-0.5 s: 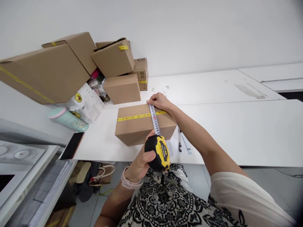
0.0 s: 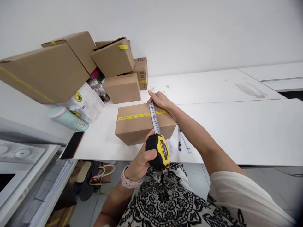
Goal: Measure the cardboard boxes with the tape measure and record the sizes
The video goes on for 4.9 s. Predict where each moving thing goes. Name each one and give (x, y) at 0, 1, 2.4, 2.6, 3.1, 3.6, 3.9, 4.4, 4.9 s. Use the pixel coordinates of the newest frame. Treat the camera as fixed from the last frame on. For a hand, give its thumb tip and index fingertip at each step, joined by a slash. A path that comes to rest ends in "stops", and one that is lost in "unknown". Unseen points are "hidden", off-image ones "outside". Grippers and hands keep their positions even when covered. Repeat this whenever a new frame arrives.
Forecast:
yellow and black tape measure: (159, 151) hidden (127, 108) (135, 107) (133, 110) stops
black and clear pen: (179, 139) (179, 139) (179, 144) (181, 144) (190, 107) (178, 105) (178, 102) (179, 104) (177, 105)
right hand: (147, 90)/(148, 103) (180, 113)/(174, 110) (177, 131)/(179, 129) (181, 133)/(178, 131) (181, 102)/(180, 106) (167, 104)/(168, 107) (167, 105)/(168, 107) (168, 106)/(170, 108) (167, 108)/(170, 109)

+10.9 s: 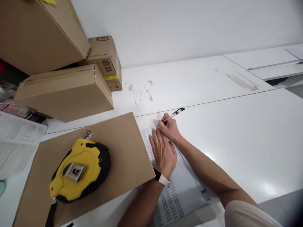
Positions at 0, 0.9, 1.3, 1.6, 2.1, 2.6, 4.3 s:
black and clear pen: (173, 115) (192, 134) (208, 176) (214, 190) (218, 211) stops
left hand: (167, 143)/(161, 129) (168, 142)/(161, 130) (177, 146)/(177, 135) (145, 226)/(143, 214) (104, 180)/(55, 157) unknown
right hand: (160, 122)/(163, 123) (174, 118)/(171, 115) (182, 143)/(175, 134) (185, 142)/(174, 133) (191, 141)/(188, 127) unknown

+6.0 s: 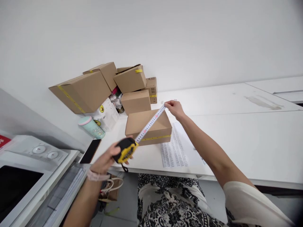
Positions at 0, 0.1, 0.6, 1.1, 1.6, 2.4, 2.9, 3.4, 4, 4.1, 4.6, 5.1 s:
yellow and black tape measure: (125, 150) (140, 166) (153, 154) (156, 157) (151, 158) (121, 146) (119, 135) (155, 167) (157, 159) (158, 159) (161, 163) (160, 164)
left hand: (122, 148)/(131, 139) (136, 163)/(144, 146) (152, 149)/(157, 145) (155, 155)/(159, 147) (149, 158)/(149, 143) (115, 151)/(122, 139) (108, 138)/(122, 126) (153, 167)/(154, 150) (159, 154)/(160, 150) (158, 154)/(161, 149) (161, 159)/(161, 149) (161, 160)/(161, 148)
right hand: (165, 105)/(164, 106) (159, 106)/(158, 107) (151, 110)/(150, 111) (151, 111)/(150, 112) (154, 108)/(154, 109) (174, 138)/(168, 127) (175, 124)/(177, 115) (171, 105)/(167, 104) (159, 106)/(161, 109) (159, 108)/(160, 109) stops

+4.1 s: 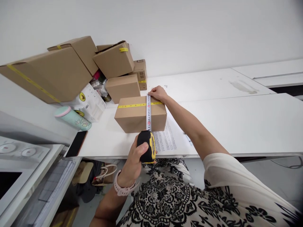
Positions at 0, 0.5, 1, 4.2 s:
black and clear pen: (184, 133) hidden hidden (179, 109)
left hand: (146, 142)/(150, 137) (149, 147)/(150, 137) (149, 149)/(149, 136) unknown
right hand: (148, 94)/(150, 95) (148, 96)/(149, 97) (148, 96)/(149, 97) (174, 109)/(174, 111)

